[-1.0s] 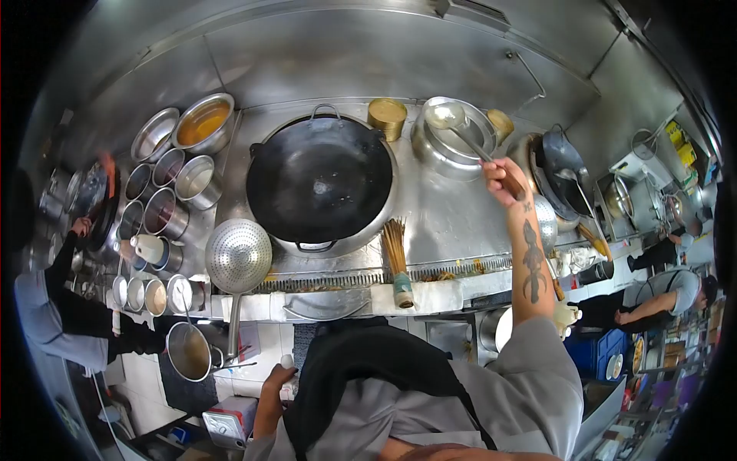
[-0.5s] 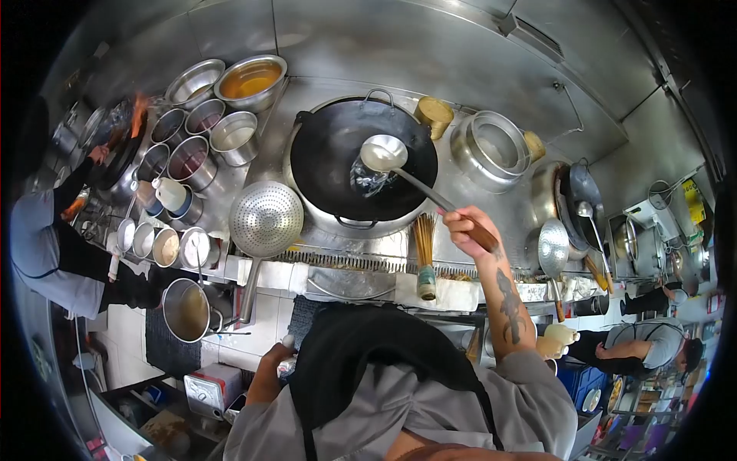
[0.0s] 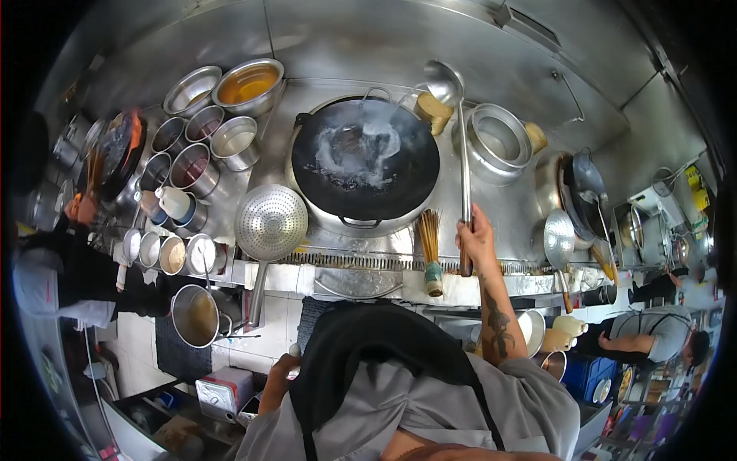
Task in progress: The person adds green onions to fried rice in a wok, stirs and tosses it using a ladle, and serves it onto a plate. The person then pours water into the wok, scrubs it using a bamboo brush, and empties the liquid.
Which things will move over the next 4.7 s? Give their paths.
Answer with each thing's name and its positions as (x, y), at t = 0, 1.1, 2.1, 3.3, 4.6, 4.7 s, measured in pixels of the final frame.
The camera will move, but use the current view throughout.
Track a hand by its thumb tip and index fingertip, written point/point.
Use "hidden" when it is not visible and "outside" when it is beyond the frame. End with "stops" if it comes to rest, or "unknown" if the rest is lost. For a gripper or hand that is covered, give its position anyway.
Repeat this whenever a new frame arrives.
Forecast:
long-handled steel ladle: (463, 152) (471, 223) stops
bamboo wok brush: (431, 252) (454, 237) (377, 190) (372, 141) (343, 168) (354, 188)
white cloth: (294, 358) (299, 344) (289, 374) (293, 385) (292, 381) (286, 380)
left hand: (303, 366)/(299, 357) (309, 356)/(308, 343) (293, 371)/(295, 363) (291, 379)/(297, 375) stops
right hand: (460, 225)/(466, 203) (457, 253)/(452, 256) (398, 190)/(402, 181) (379, 156)/(387, 150) (363, 184)/(370, 175) (376, 199)/(379, 187)

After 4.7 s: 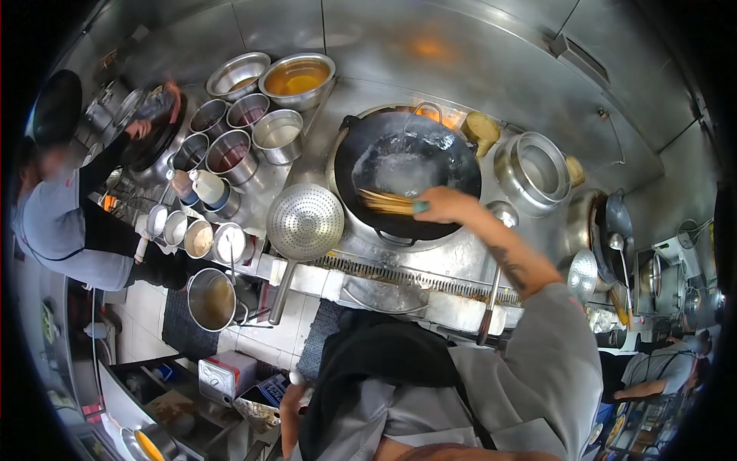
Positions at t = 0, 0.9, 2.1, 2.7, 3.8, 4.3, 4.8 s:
long-handled steel ladle: (497, 272) (497, 272) (497, 272) (497, 272) (497, 272) (497, 272) (513, 262)
bamboo wok brush: (398, 204) (392, 205) (526, 261) (421, 223) (519, 228) (463, 273) (464, 277)
large black wok: (407, 175) (407, 175) (402, 182) (435, 172) (417, 180) (417, 179) (414, 173)
white cloth: (296, 380) (300, 333) (363, 254) (394, 238) (364, 240) (383, 246) (389, 238)
left hand: (304, 378)/(307, 378) (283, 316)/(302, 318) (377, 254)/(374, 247) (406, 244)/(390, 222) (375, 243)/(372, 228) (392, 241)/(393, 241) (398, 231)/(397, 232)
right hand: (419, 219)/(423, 206) (414, 221)/(418, 215) (527, 287)/(521, 282) (431, 250)/(428, 240) (515, 257)/(528, 245) (469, 298)/(475, 292) (481, 324)/(491, 316)

